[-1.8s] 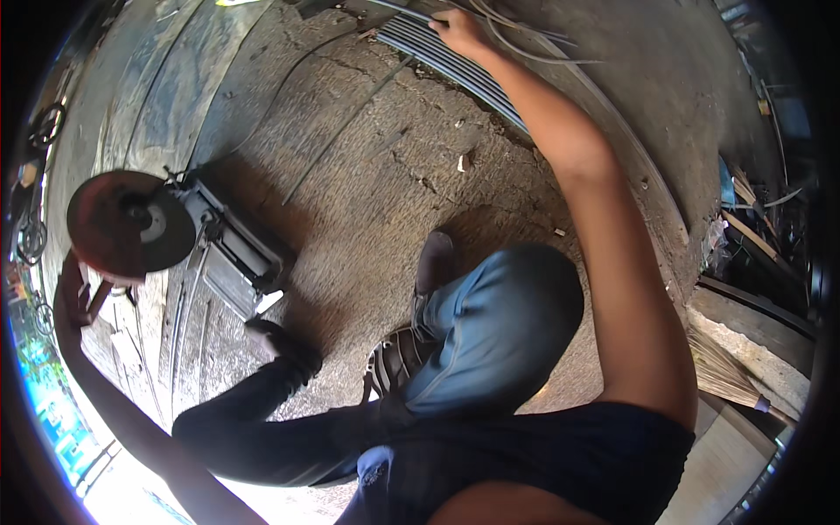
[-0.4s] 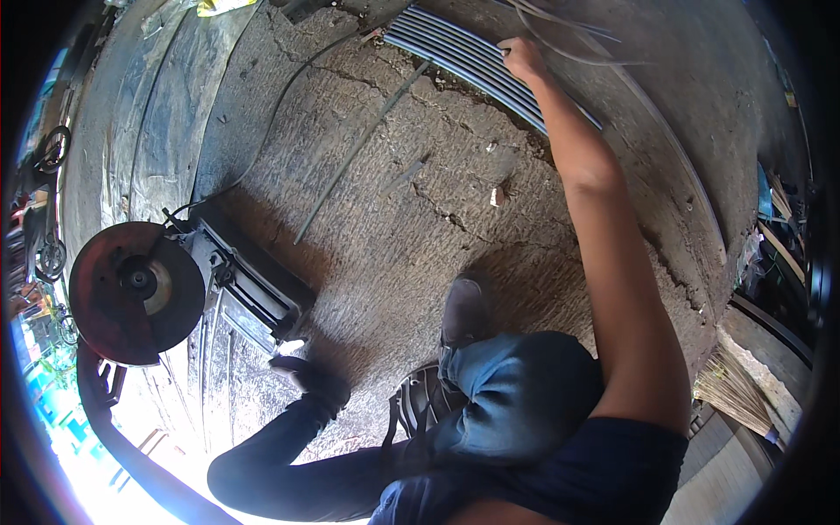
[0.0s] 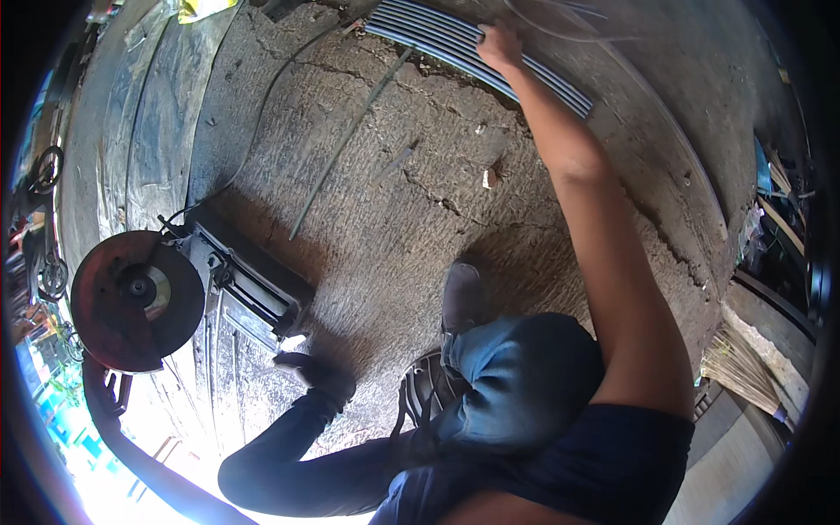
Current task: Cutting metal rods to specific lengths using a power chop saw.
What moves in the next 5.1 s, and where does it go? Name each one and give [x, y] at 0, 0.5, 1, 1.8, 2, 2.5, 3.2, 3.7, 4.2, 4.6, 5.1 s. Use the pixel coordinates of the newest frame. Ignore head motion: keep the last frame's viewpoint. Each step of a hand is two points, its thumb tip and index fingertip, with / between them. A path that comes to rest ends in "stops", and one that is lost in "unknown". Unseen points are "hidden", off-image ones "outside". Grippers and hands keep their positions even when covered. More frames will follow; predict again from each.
chop saw head with red guard: hidden hidden [135, 301] [136, 300] [136, 301] [135, 299] [130, 296] [143, 343] [145, 357] hidden hidden
right hand: [484, 39]/[479, 26] [488, 34]/[487, 30] [487, 36]/[484, 30] [485, 35]/[483, 30] [484, 32]/[486, 30] [461, 49]/[481, 26] [345, 174]/[357, 138] [303, 330]/[312, 320] [315, 305]/[303, 320] [293, 324]/[288, 334] [289, 328]/[292, 318]

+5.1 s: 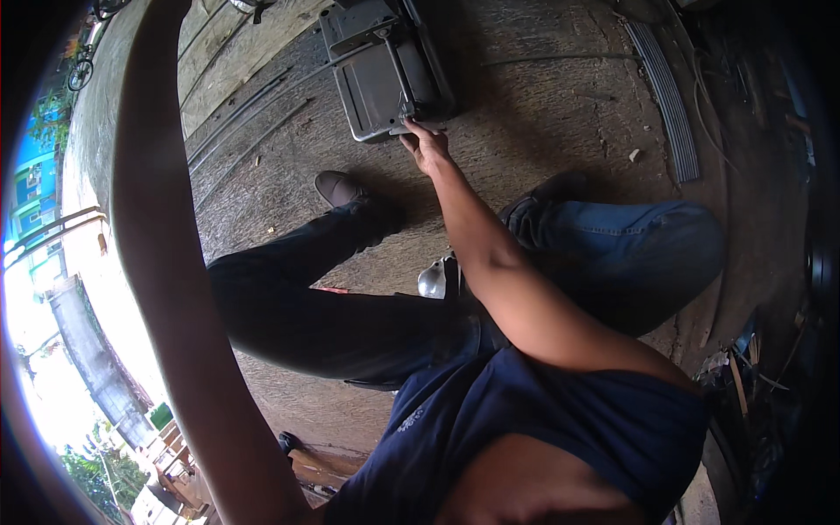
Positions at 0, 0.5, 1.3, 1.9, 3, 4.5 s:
long metal rod: [256, 110] [256, 110] [256, 110] [256, 110] [256, 110] [303, 86]
right hand: [406, 122]/[413, 118] [408, 132]/[419, 132] [463, 123]/[454, 126] [429, 139]/[423, 147] [473, 125]/[453, 125] outside

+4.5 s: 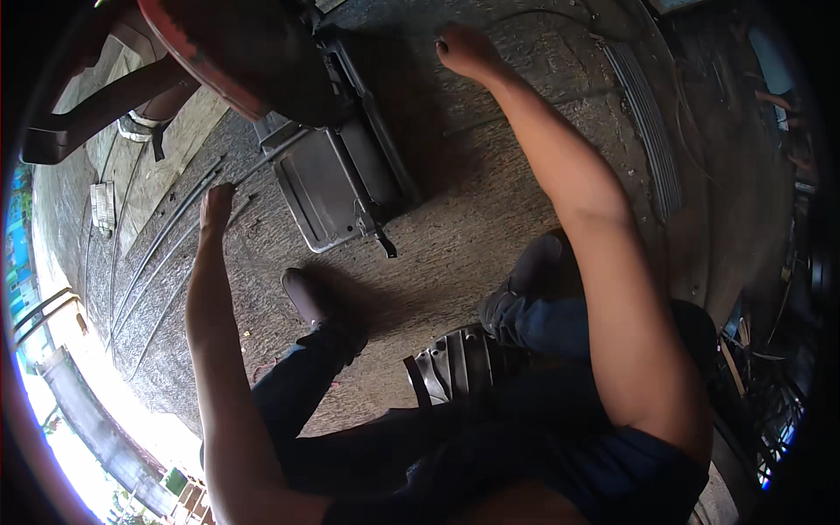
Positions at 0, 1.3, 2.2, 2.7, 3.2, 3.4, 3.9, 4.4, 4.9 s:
chop saw head with red guard: [236, 55] [236, 55] [236, 55] [236, 55] [259, 8] [245, 21] [243, 34] [248, 17] [243, 17]
short dull gray metal rod: [538, 106] [538, 106] [538, 106] [538, 106] [533, 104] [524, 91] [471, 76] [461, 84] [445, 73]
long metal rod: [243, 177] [281, 150] [297, 141] [318, 139] stops
left hand: [235, 187]/[234, 182] [235, 191]/[223, 178] [213, 198]/[206, 187] [48, 185]/[49, 163] unknown
right hand: [439, 43]/[441, 35] [424, 58]/[425, 65] [447, 68]/[444, 73] [569, 106]/[570, 116] [564, 86]/[568, 90] [564, 75]/[560, 74] [516, 59]/[512, 56] [487, 65]/[481, 60] [489, 51]/[488, 47]

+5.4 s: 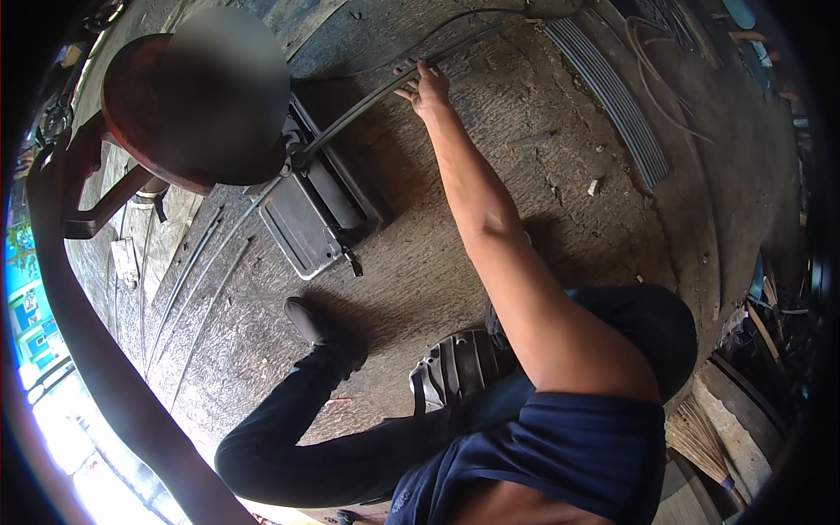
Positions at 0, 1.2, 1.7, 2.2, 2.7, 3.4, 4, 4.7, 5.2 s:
chop saw head with red guard: [186, 113] [187, 113] [188, 117] [195, 131] [199, 141] [245, 174] [252, 178] stops
short dull gray metal rod: [391, 88] [391, 87] [391, 88] [386, 90] [389, 87] [406, 77] stops
left hand: [67, 163]/[63, 130] [69, 164]/[64, 132] [69, 163]/[63, 133] [79, 158]/[71, 135] [88, 154]/[84, 148] [186, 231]/[170, 228] [200, 241]/[185, 239] stops

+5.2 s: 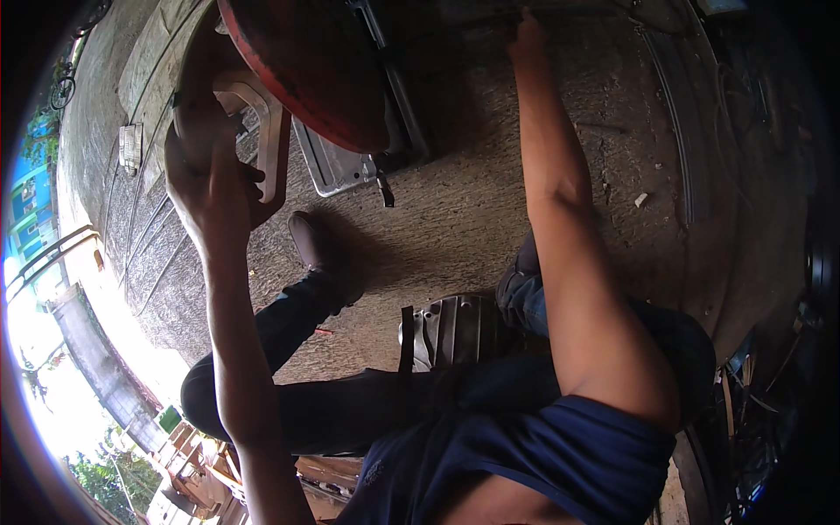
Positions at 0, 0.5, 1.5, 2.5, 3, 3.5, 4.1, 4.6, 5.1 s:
chop saw head with red guard: [304, 70] [303, 70] [301, 42] [297, 48] [297, 64] [301, 67] [307, 75] [307, 79] [309, 82]
short dull gray metal rod: [503, 20] [501, 21] [499, 22] [500, 22] [561, 98] stops
left hand: [227, 124]/[206, 116] [226, 122]/[210, 113] [224, 131]/[193, 113] [228, 130]/[201, 111] [230, 116]/[213, 109] [233, 109]/[211, 101] stops
right hand: [526, 12]/[508, 12] [513, 26]/[522, 9] [523, 9]/[513, 9] [523, 13]/[519, 12] [516, 106]/[516, 99] [403, 171]/[400, 172] [377, 195]/[397, 176] [394, 164]/[391, 168] [390, 183]/[399, 178]

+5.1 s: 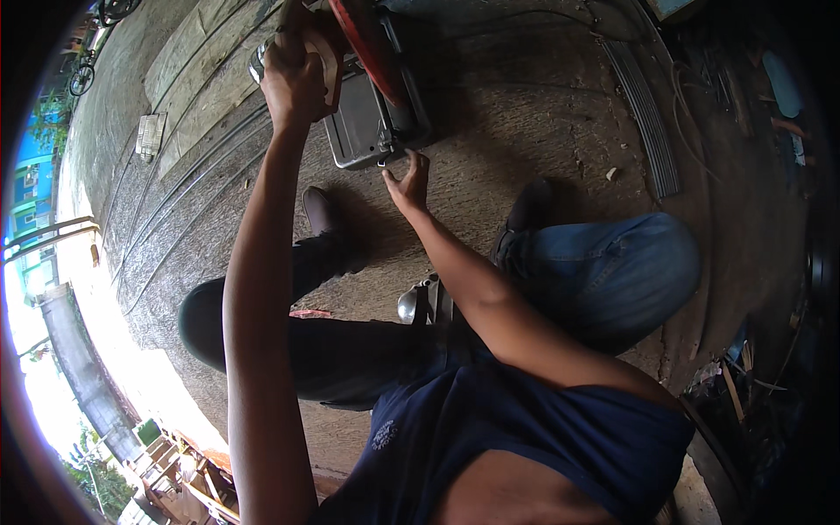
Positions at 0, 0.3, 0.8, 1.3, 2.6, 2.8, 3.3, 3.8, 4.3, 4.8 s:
chop saw head with red guard: [362, 47] [362, 46] [363, 48] [361, 47] [367, 57] [373, 68] [371, 63] [355, 31] outside outside
left hand: [312, 51]/[291, 54] [312, 50]/[292, 53] [311, 49]/[288, 50] [312, 50]/[286, 49] [313, 56]/[289, 50] [315, 53]/[293, 49] [315, 52]/[295, 47] [315, 52]/[312, 61] [292, 13]/[293, 22] [282, 6]/[279, 18]
right hand: [397, 162]/[405, 161] [400, 154]/[401, 161] [380, 168]/[401, 146] [395, 149]/[394, 151] [408, 114]/[430, 116] [411, 115]/[430, 116] [411, 117]/[429, 118] [419, 124]/[443, 113] [340, 42]/[364, 12] [342, 32]/[362, 8]

